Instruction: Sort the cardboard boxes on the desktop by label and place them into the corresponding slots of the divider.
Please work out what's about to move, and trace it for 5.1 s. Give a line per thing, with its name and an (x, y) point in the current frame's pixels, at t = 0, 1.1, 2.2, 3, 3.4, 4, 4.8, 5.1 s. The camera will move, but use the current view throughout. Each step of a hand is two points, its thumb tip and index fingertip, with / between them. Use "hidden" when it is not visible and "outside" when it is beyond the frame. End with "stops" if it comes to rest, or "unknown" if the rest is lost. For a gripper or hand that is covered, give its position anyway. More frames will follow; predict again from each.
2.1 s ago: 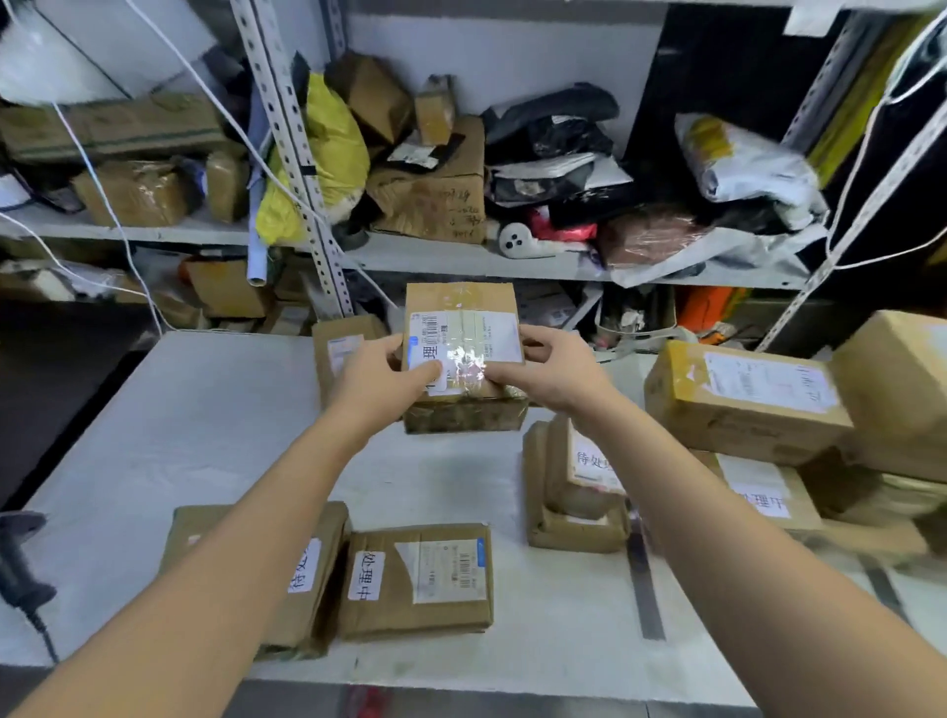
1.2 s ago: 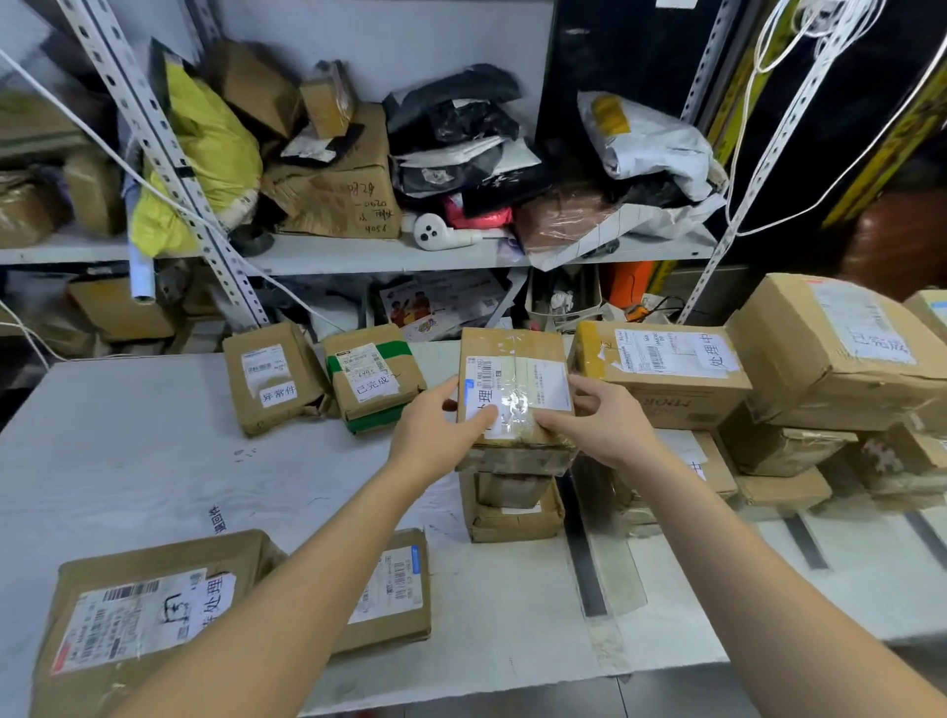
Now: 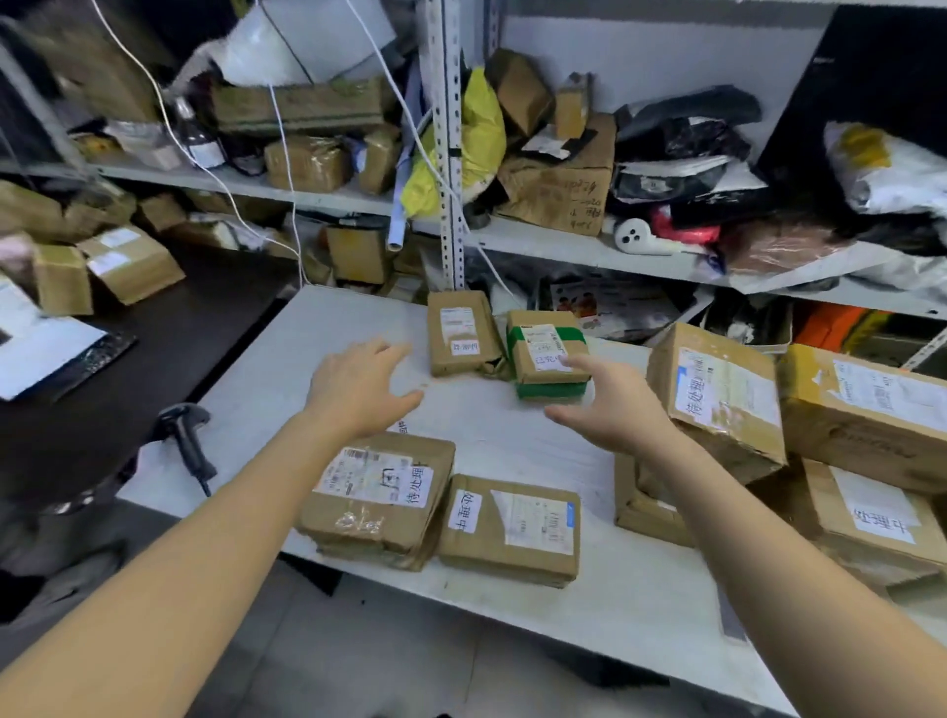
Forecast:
wide cardboard box with red-marked 待处理 label: (377, 491) (365, 483) (550, 501) (699, 601) (675, 588) stops
left hand: (423, 384)/(408, 339) (337, 474)/(330, 453) (514, 482)/(498, 430) (678, 607)/(646, 549) (654, 593)/(623, 540) (609, 545)/(581, 478) (468, 507)/(447, 459) (466, 517)/(459, 473)
right hand: (546, 406)/(563, 355) (401, 488)/(428, 459) (613, 520)/(660, 477) (772, 638)/(799, 578) (739, 615)/(764, 565) (715, 559)/(744, 516) (524, 514)/(548, 473) (523, 525)/(555, 481)

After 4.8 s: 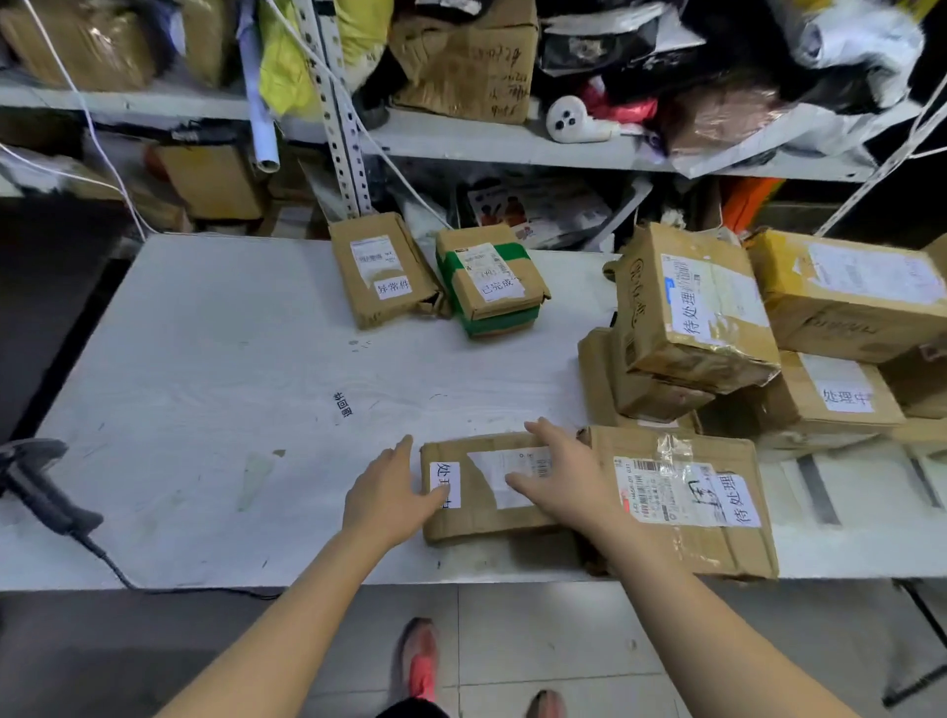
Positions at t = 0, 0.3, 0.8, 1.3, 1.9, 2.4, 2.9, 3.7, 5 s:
flat cardboard box with 处理中 label: (493, 483) (488, 482) (464, 466) (458, 385) (676, 330) outside outside (850, 240) (806, 262)
left hand: (448, 483)/(407, 431) (447, 492)/(425, 443) (414, 468)/(401, 421) (394, 370)/(383, 318) (648, 321)/(617, 230) outside outside (909, 214)/(881, 170) (677, 210)/(626, 148)
right hand: (515, 476)/(528, 423) (512, 485)/(535, 427) (485, 469)/(535, 420) (497, 395)/(546, 333) (800, 371)/(856, 274) outside outside outside (814, 170)/(795, 116)

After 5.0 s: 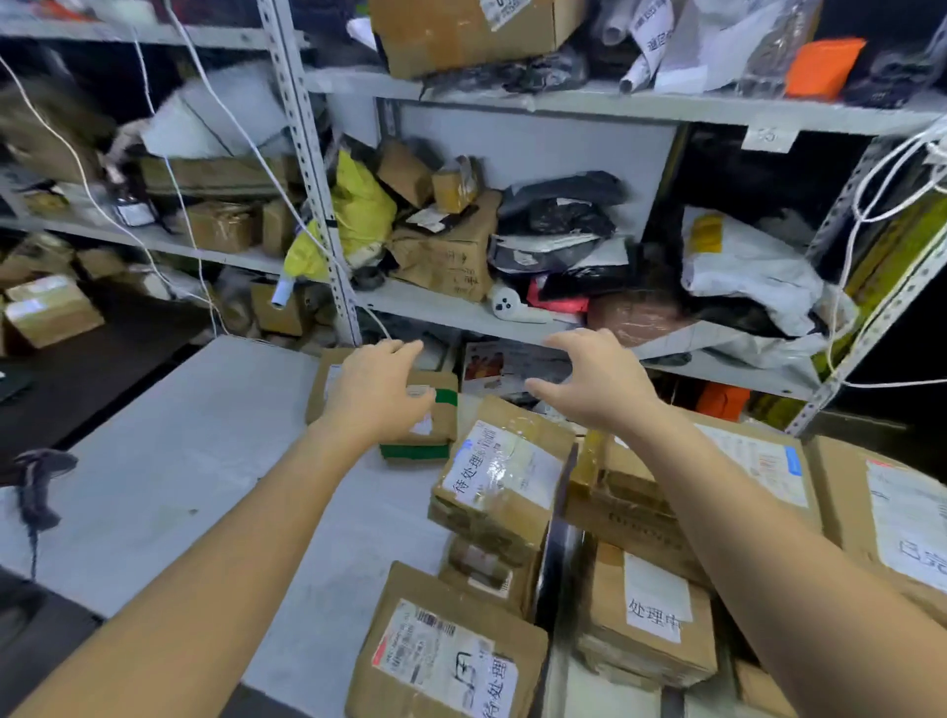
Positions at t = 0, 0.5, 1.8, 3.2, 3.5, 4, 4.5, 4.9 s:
torn flat cardboard box with 异常件 label: (329, 385) (329, 385) (317, 366) (924, 430) outside outside outside outside
left hand: (435, 386)/(417, 336) (290, 376)/(289, 353) (289, 376)/(289, 370) (897, 449)/(859, 401) outside outside outside outside
right hand: (527, 376)/(543, 335) (360, 360)/(385, 340) (316, 379)/(345, 364) outside outside outside outside outside

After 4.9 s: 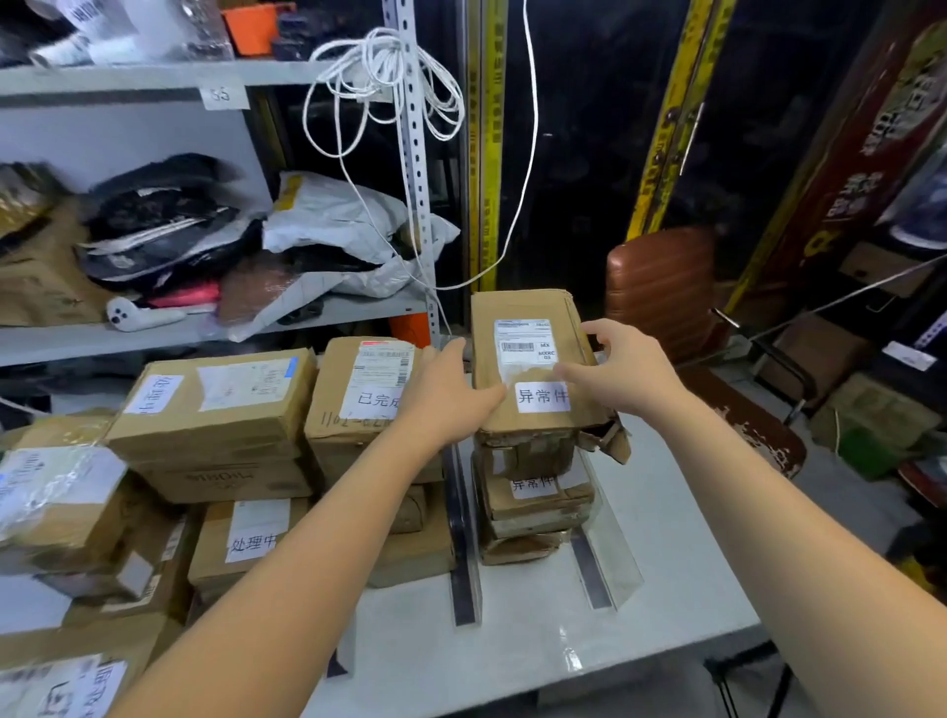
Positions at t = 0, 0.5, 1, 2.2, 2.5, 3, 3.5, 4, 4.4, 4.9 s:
small cardboard box with green tape: (42, 458) (42, 458) (42, 458) outside outside outside outside (283, 641) (404, 673) (414, 659)
left hand: (508, 382)/(467, 337) (193, 379)/(154, 309) outside outside outside outside outside (225, 686)/(229, 569) (388, 716)/(360, 644) (397, 708)/(378, 650)
right hand: (555, 364)/(581, 320) (285, 344)/(302, 285) outside outside/(47, 440) outside outside outside/(24, 430) (292, 672)/(384, 576) (430, 698)/(461, 624) (426, 699)/(473, 617)

